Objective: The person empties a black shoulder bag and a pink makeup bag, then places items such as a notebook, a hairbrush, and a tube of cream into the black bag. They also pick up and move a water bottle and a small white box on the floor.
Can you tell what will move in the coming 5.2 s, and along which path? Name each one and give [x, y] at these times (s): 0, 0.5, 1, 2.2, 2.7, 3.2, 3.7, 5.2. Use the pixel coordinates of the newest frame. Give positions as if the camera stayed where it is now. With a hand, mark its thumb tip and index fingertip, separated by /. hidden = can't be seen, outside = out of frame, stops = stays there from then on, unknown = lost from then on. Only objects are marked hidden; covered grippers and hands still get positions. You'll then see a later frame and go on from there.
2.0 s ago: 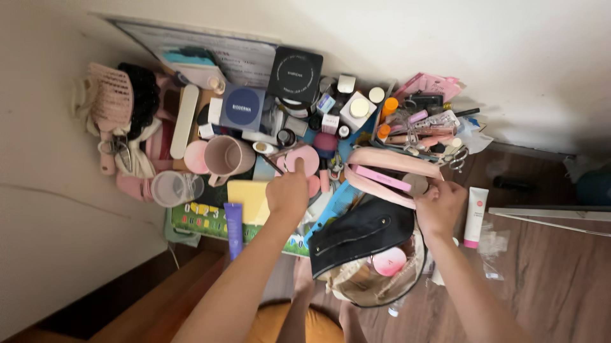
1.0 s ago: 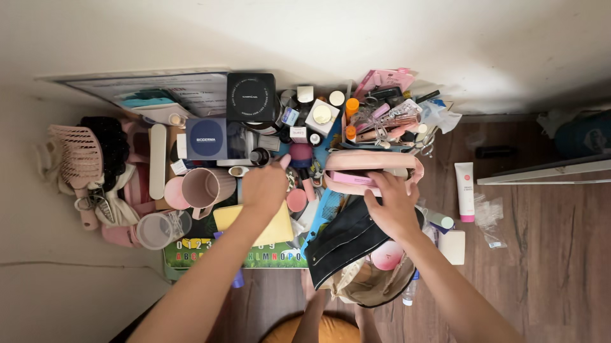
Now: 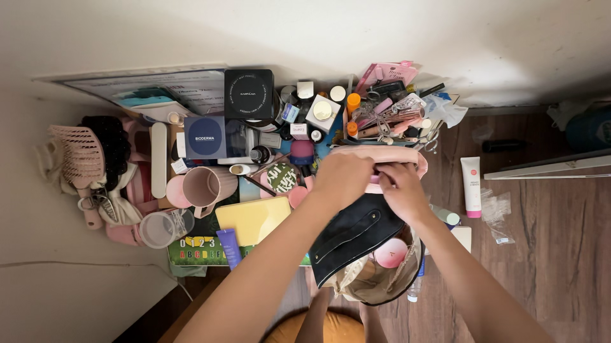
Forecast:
pink makeup bag: [378, 168] [377, 170] [377, 174] [390, 169] [389, 171] [386, 167] [378, 171] [357, 174]
round pink compact with rose-gold rim: [390, 252] [390, 252] hidden [372, 164] [372, 163] [381, 167] [356, 165] [337, 178]
left hand: [361, 171]/[359, 171] [289, 202]/[285, 196] [358, 252]/[352, 250] [360, 177]/[360, 160] [357, 168]/[363, 149] [367, 170]/[369, 160] [329, 170]/[333, 166] [288, 196]/[263, 183]
right hand: [381, 175]/[377, 166] [394, 178]/[393, 171] [385, 270]/[390, 247] [375, 197]/[382, 165] [373, 208]/[373, 177] [373, 204]/[369, 182] [368, 188]/[375, 161] [367, 191]/[366, 183]

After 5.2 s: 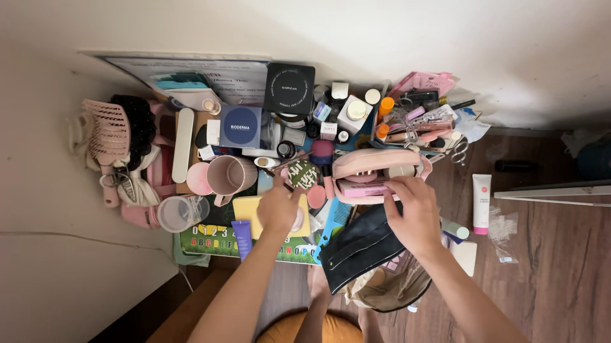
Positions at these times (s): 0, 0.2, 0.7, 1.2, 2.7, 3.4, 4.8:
round green compact with white lettering: [303, 174] [304, 174] [335, 204] [396, 180] [406, 170] hidden [391, 160]
clear pinkish round case: [297, 220] [300, 227] [312, 251] [308, 238] hidden hidden hidden
left hand: [302, 190]/[278, 175] [311, 181]/[282, 177] [330, 217]/[327, 206] [307, 206]/[305, 206] [361, 171]/[360, 163] [357, 168]/[362, 162] [377, 170]/[370, 164]
right hand: [388, 194]/[388, 185] [391, 198]/[391, 192] [359, 222]/[363, 192] [398, 185]/[400, 174] [413, 180]/[414, 166] [396, 178]/[395, 173] [410, 160]/[405, 152]

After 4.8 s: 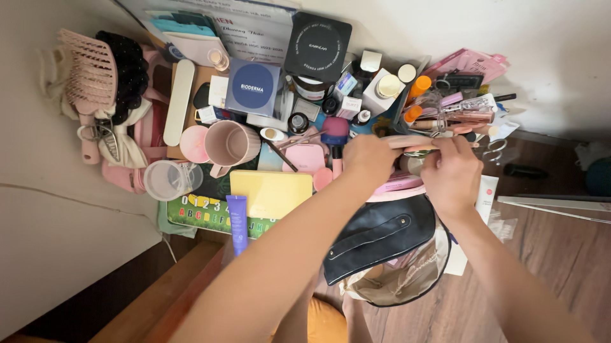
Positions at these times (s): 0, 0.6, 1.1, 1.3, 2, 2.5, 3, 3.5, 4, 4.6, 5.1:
navy and maroon round case: [335, 131] [335, 131] [335, 131] [335, 131] [335, 131] [335, 131] [337, 121] [335, 123] [384, 152] [407, 177] [404, 162]
left hand: [397, 160]/[389, 152] [386, 173]/[377, 167] [367, 167]/[369, 166] [364, 166]/[369, 161] [360, 168]/[369, 157] [329, 162]/[327, 148] [335, 133]/[332, 122] [332, 139]/[327, 121] [386, 165]/[362, 161] [404, 169]/[384, 165] [387, 171]/[381, 166]
right hand: [439, 153]/[435, 144] [419, 171]/[412, 156] [412, 163]/[410, 164] [409, 162]/[407, 163] [401, 166]/[400, 157] [405, 163]/[401, 152] [393, 184]/[394, 160] [372, 210]/[383, 170] [381, 202]/[388, 173] [401, 196]/[416, 170] [409, 174]/[410, 152]

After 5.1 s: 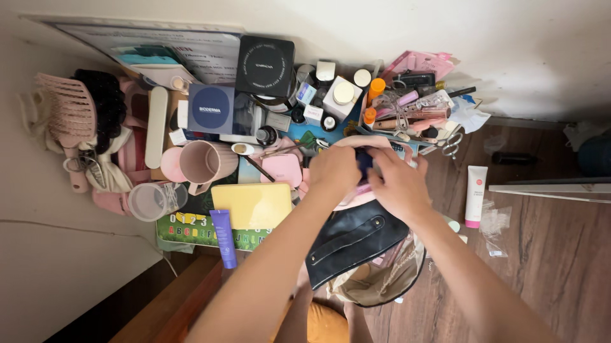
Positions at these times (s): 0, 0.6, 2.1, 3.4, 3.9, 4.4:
pink makeup bag: [372, 170] [359, 168] [349, 176] [355, 171] [352, 174] [346, 169]
navy and maroon round case: [364, 162] hidden [345, 170] stops
square pink compact: [282, 170] [282, 170] [282, 170] [282, 189] [293, 185] [279, 188]
left hand: [353, 171]/[349, 167] [341, 168]/[338, 170] [280, 187]/[263, 180] [275, 205]/[266, 201] [284, 199]/[276, 200] [271, 202]/[265, 202]
right hand: [371, 172]/[370, 151] [360, 172]/[360, 166] [348, 214]/[334, 201] [333, 218]/[324, 204] [323, 196]/[315, 187] [321, 208]/[304, 199]

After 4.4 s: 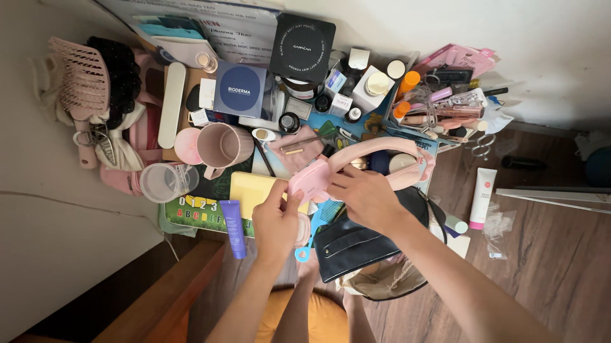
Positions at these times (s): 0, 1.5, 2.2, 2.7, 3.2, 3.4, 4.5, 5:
square pink compact: [310, 181] [273, 171] stops
pink lip gloss with black cap: hidden [321, 172] [379, 174] [371, 180] stops
thin brown makeup pencil: [300, 142] [300, 142] [300, 142] [300, 142] [300, 142] [300, 142] [290, 145] [287, 154]
clear pinkish round case: [303, 229] hidden hidden hidden hidden hidden hidden [297, 202]
left hand: [300, 194]/[293, 194] [320, 178]/[312, 177] [377, 173]/[368, 176] [340, 172]/[344, 166] [326, 195]/[323, 187] [321, 192]/[320, 183] [315, 150]/[314, 144] [293, 167]/[289, 165]
right hand: [350, 204]/[334, 194] [399, 184]/[395, 171] [404, 193]/[400, 183] [386, 188]/[382, 178] [386, 188]/[381, 180] [390, 188]/[386, 179] [404, 186]/[397, 175] [429, 197]/[420, 188]

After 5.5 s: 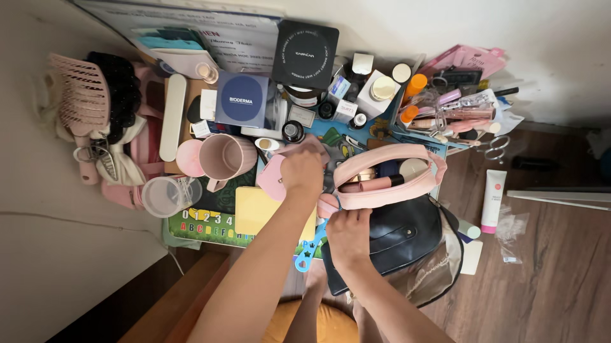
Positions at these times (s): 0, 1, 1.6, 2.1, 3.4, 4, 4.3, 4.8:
gold makeup pencil: hidden [316, 230] [444, 257] [468, 272] [432, 289] hidden hidden hidden
thin brown makeup pencil: [280, 179] [251, 214] [342, 292] [362, 306] hidden hidden hidden hidden
clear pinkish round case: [293, 222] [267, 241] [348, 321] [370, 341] outside [383, 325] [377, 311] [397, 298]
left hand: [310, 166]/[311, 165] [257, 204]/[257, 209] [343, 258]/[352, 263] [368, 272]/[373, 279] [427, 333]/[412, 325] [378, 269]/[369, 266] [389, 287]/[382, 278] [404, 268]/[400, 260]
right hand: [342, 229]/[345, 216] [336, 228]/[335, 221] [460, 262]/[455, 244] [474, 277]/[472, 259] [438, 286]/[432, 288] [433, 288]/[437, 276] [434, 280]/[426, 278] [431, 284]/[426, 285]

